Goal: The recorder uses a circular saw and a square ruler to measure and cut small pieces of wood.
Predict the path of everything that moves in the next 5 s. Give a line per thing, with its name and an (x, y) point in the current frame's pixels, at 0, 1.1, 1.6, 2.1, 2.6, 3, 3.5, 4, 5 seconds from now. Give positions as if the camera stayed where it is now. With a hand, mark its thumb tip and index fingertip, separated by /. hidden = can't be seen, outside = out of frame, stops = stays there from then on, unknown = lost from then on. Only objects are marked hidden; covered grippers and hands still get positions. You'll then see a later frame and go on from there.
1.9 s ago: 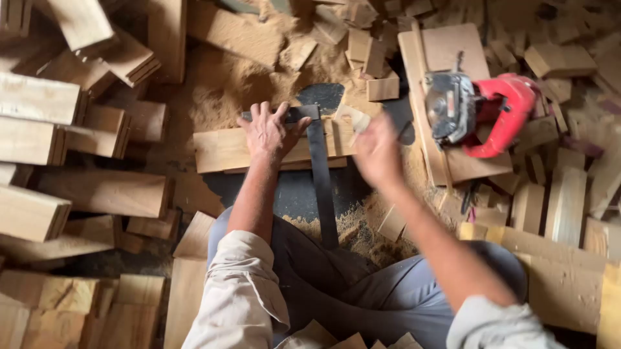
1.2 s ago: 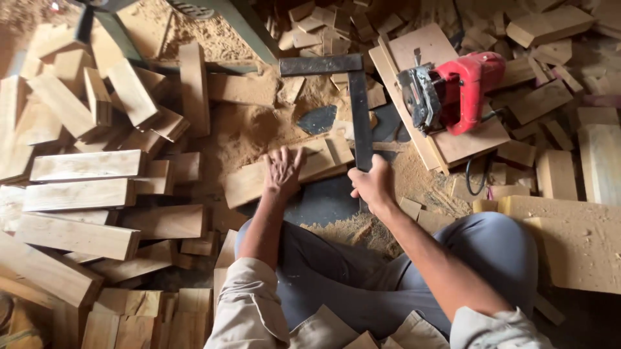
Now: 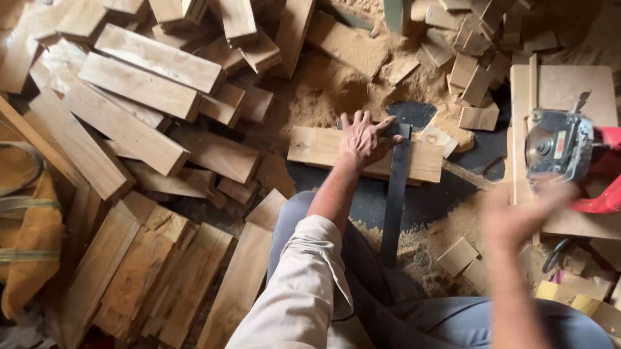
red circular saw with wooden base: (574, 155) (457, 203) (452, 198) (449, 196) (447, 192) (444, 188) (438, 174) (430, 160) (415, 134)
pale wooden plank: (365, 153) (350, 155) (348, 153) (346, 154) (345, 153) (345, 153) (344, 151) (342, 150) (341, 146)
left hand: (401, 139)/(393, 117) (394, 131)/(372, 127) (393, 133)/(371, 127) (393, 133)/(370, 127) (393, 132)/(370, 126) (393, 132)/(369, 127) (390, 129)/(369, 124) (389, 127)/(368, 123) (386, 124)/(367, 119)
right hand: (515, 186)/(533, 186) (474, 212)/(470, 212) (467, 210)/(461, 213) (467, 207)/(463, 208) (468, 205)/(465, 207) (467, 201)/(463, 203) (467, 186)/(464, 189) (467, 173)/(464, 175) (470, 136)/(468, 143)

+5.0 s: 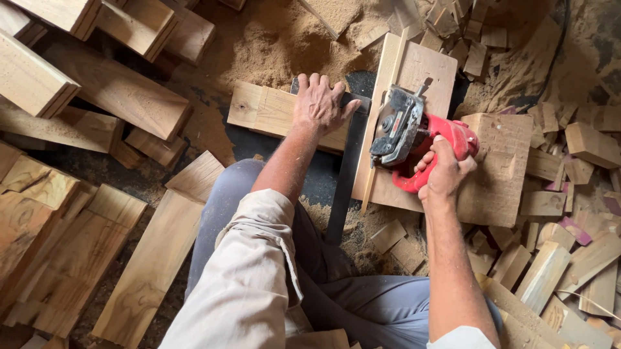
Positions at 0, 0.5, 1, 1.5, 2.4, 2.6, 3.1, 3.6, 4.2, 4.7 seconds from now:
red circular saw with wooden base: (415, 134) (493, 136) (576, 206) outside (480, 232) stops
black metal square ruler: (350, 158) (352, 158) (346, 166) (346, 160) (356, 126) (352, 112) (394, 123) (368, 110) (344, 128) (350, 128)
pale wooden plank: (303, 116) (316, 120) (319, 128) (322, 125) (320, 105) (304, 97) (273, 92) outside outside (26, 327)
left hand: (359, 103)/(337, 91) (360, 104)/(338, 94) (358, 108)/(335, 94) (358, 104)/(332, 93) (360, 82)/(336, 67) (340, 84)/(329, 59) (282, 95)/(281, 45) (109, 299)/(45, 281) (92, 274)/(75, 252) (90, 283)/(50, 261)
right hand: (440, 138)/(436, 145) (514, 149)/(516, 146) (541, 201)/(553, 189) (547, 169)/(595, 166) (333, 179)/(344, 175) (344, 163)/(349, 165) (369, 146)/(378, 141) (348, 157)/(354, 153) (330, 164)/(335, 162) (333, 167)/(339, 163)

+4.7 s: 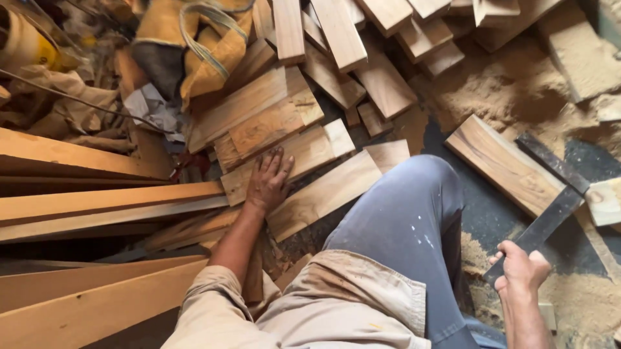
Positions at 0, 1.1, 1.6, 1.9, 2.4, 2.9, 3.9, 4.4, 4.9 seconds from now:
black metal square ruler: (550, 219) (541, 220) (543, 217) (539, 221) (566, 222) outside (619, 219) (544, 239) (539, 241)
pale wooden plank: (288, 162) (311, 161) stops
brown grained wooden plank: (384, 82) (384, 82) (384, 82) (382, 82) (413, 88) (522, 181) (552, 166) (519, 191) (525, 190)
left hand: (290, 185)/(291, 157) (376, 19)/outside (369, 33)/(327, 9) (383, 98)/(418, 78) (445, 116)/(470, 77) (551, 239)/outside (596, 175)/(609, 135) (566, 204)/(580, 173) (584, 201)/(571, 168)
right hand: (503, 245)/(513, 245) (494, 237)/(503, 246) (499, 233)/(505, 240) (498, 239)/(505, 243) (519, 246)/(523, 247) outside (559, 246)/(563, 249) (509, 263)/(537, 268) outside

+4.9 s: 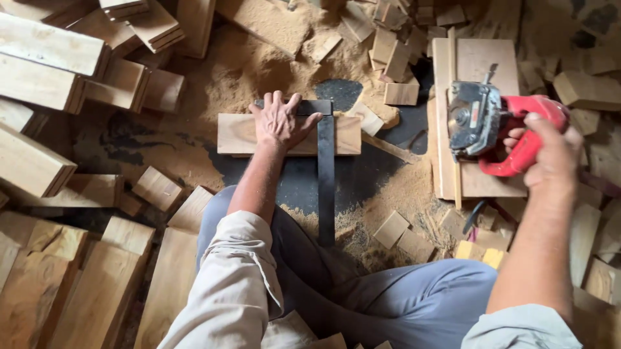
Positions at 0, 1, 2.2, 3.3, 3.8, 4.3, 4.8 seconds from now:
red circular saw with wooden base: (493, 124) (352, 171) (356, 165) (360, 157) (360, 145) (360, 134) (362, 124)
right hand: (530, 116)/(537, 105) (397, 185)/(394, 185) (395, 181)/(393, 182) (395, 170)/(391, 172) (393, 156)/(391, 156) (390, 142)/(388, 145) (389, 127)/(388, 128)

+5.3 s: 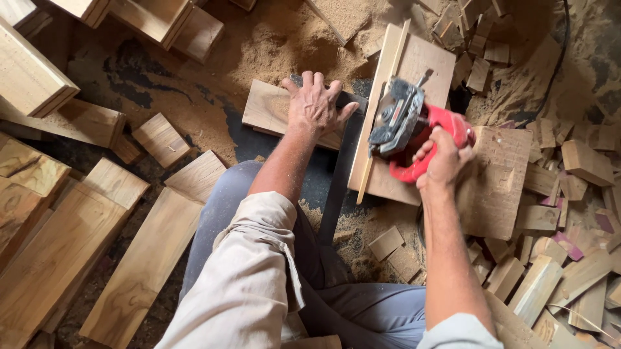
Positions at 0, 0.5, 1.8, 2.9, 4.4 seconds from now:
red circular saw with wooden base: (412, 124) (490, 174) (493, 185) stops
black metal square ruler: (345, 158) (342, 156) (332, 159) (346, 162) (335, 174)
brown grained wooden plank: (313, 118) (313, 118) (308, 118) (308, 127) (301, 136)
left hand: (356, 105)/(334, 88) (355, 105)/(331, 88) (344, 105)/(322, 81) (317, 124)/(314, 96) (346, 128)/(317, 96)
right hand: (437, 130)/(433, 129) (534, 181)/(528, 180) (427, 168)/(454, 143) (328, 200)/(326, 204) (317, 214)/(329, 223)

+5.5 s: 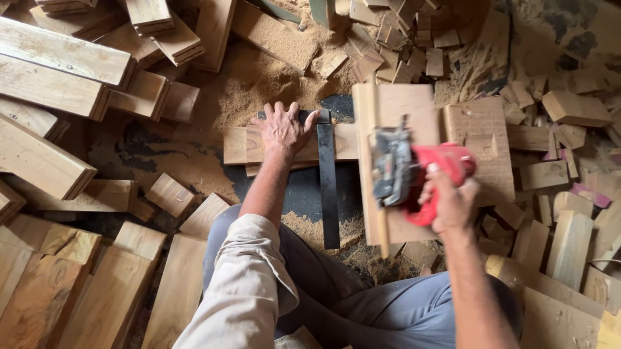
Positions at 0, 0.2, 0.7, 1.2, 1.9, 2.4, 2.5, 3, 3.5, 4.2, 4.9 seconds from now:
red circular saw with wooden base: (409, 170) (382, 178) (378, 173) (377, 169) (376, 164) (376, 158) (377, 157) (374, 143) (374, 133) (372, 120) (464, 153)
left hand: (317, 115)/(295, 109) (315, 113)/(293, 108) (315, 110)/(292, 109) (315, 109)/(291, 109) (315, 108)/(290, 109) stops
right hand: (433, 169)/(431, 170) (397, 181)/(394, 184) (390, 178)/(389, 178) (391, 173)/(389, 174) (390, 166)/(389, 167) (389, 159)/(389, 160) (389, 156)/(389, 159) (387, 142)/(386, 143) (386, 129)/(387, 134) (385, 114)/(385, 121) (499, 147)/(495, 153)

